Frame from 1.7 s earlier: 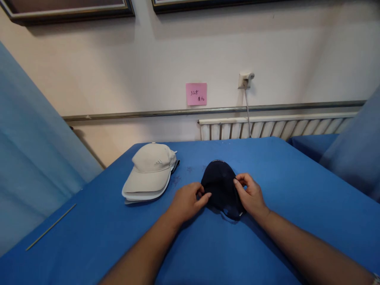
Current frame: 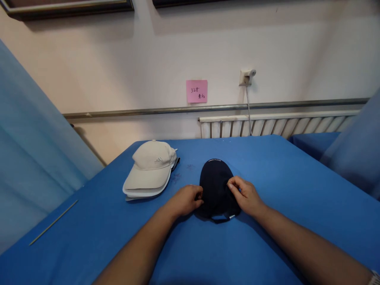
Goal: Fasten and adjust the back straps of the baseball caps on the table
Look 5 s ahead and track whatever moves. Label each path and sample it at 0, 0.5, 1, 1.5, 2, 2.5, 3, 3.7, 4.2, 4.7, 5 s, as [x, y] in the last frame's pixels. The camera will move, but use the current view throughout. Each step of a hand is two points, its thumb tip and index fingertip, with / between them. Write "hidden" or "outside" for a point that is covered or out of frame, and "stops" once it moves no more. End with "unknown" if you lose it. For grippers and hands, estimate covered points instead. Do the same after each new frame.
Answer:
navy baseball cap: [217, 188] [211, 186] [215, 188] [217, 190] [216, 191] [216, 192] [212, 192] [210, 195] [208, 196] [199, 191] [197, 189]
left hand: [201, 204]/[201, 203] [194, 174]/[191, 175] [197, 179]/[194, 180] [207, 202]/[206, 178] [207, 192]/[207, 185] [207, 192]/[206, 185] [202, 183]/[204, 182] [200, 184]/[201, 174] [199, 181]/[201, 176] [189, 176]/[192, 171] [184, 172]/[187, 168]
right hand: [231, 185]/[229, 188] [238, 184]/[234, 186] [239, 181]/[235, 182] [234, 184]/[231, 187] [232, 186]/[229, 189] [232, 188]/[228, 190] [223, 197]/[221, 193] [230, 187]/[226, 181] [230, 185]/[226, 182] [231, 183]/[229, 180] [232, 183]/[229, 180]

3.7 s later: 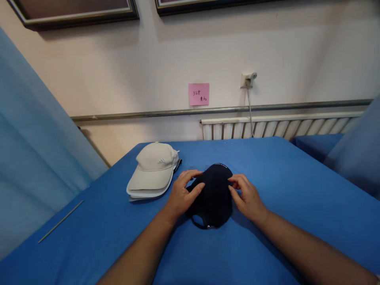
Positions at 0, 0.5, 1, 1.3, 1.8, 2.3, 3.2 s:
navy baseball cap: [213, 196] [210, 196] [201, 192] [200, 189] [203, 205] [220, 219] [223, 207]
left hand: [202, 184]/[203, 175] [201, 182]/[204, 177] [191, 177]/[194, 172] [187, 173]/[190, 169] [192, 188]/[198, 184] [198, 184]/[207, 180] [200, 184]/[200, 181]
right hand: [232, 188]/[228, 182] [232, 187]/[228, 183] [233, 184]/[231, 182] [234, 185]/[231, 181] [245, 176]/[242, 173] [232, 186]/[229, 184] [234, 180]/[232, 180]

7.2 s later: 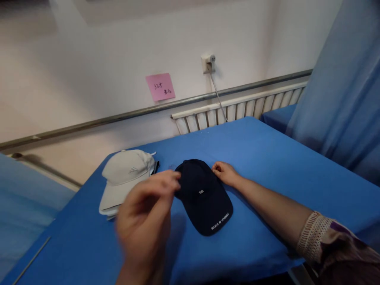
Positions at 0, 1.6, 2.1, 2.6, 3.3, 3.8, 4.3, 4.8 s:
navy baseball cap: [202, 195] [202, 166] [242, 124] [241, 127] [243, 130] stops
beige baseball cap: [126, 176] [126, 176] [126, 176] [126, 176] [126, 176] [126, 176] [132, 159] [195, 163]
left hand: [163, 200]/[161, 193] [169, 176]/[168, 175] [180, 177]/[178, 178] [181, 178]/[182, 178] [177, 187]/[178, 185] [137, 203]/[138, 200] [144, 176]/[149, 179] [170, 176]/[170, 187]
right hand: [214, 171]/[213, 173] [231, 168]/[234, 168] [256, 128]/[254, 129] [256, 134]/[255, 136] [191, 202]/[188, 199] [195, 188]/[195, 187] [193, 185]/[196, 184] [222, 155]/[217, 156]

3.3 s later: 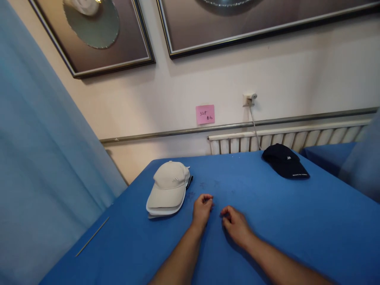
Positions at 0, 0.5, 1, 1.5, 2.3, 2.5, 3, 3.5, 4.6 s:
beige baseball cap: [169, 184] [169, 184] [181, 166] [231, 182] [222, 186] [223, 187] [225, 182] stops
left hand: [212, 200]/[212, 199] [179, 205]/[181, 202] [189, 183]/[191, 186] [209, 189]/[207, 199] [210, 189]/[205, 182] [211, 191]/[207, 185] [208, 182]/[206, 177] [211, 194]/[213, 190] [221, 231]/[226, 227]
right hand: [223, 220]/[220, 216] [228, 207]/[228, 206] [228, 204]/[230, 203] [259, 180]/[252, 180] [233, 222]/[224, 216] [234, 225]/[221, 220] [237, 208]/[227, 200] [242, 205]/[238, 198] [239, 207]/[234, 204]

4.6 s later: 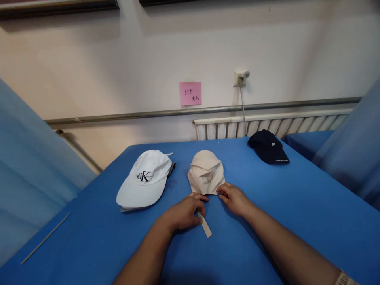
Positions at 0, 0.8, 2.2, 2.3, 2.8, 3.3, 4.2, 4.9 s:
left hand: [200, 224]/[206, 219] [207, 194]/[210, 191] [208, 194]/[208, 195] [208, 193]/[209, 193] [208, 194]/[210, 194] [209, 196]/[211, 197] [210, 197]/[211, 198] [204, 195]/[205, 194]

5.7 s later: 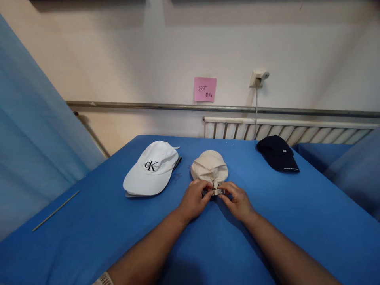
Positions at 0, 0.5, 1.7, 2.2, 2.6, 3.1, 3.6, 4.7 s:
left hand: [212, 193]/[214, 191] [212, 194]/[213, 193] [213, 195]/[214, 190] [207, 196]/[209, 196] [211, 197]/[211, 200] [204, 190]/[206, 189] [207, 193]/[207, 189] [200, 181]/[200, 178]
right hand: [221, 195]/[217, 189] [221, 197]/[216, 191] [219, 197]/[215, 192] [220, 196]/[215, 191] [219, 197]/[215, 192] [218, 199]/[214, 196] [217, 202]/[214, 199] [219, 201]/[215, 199]

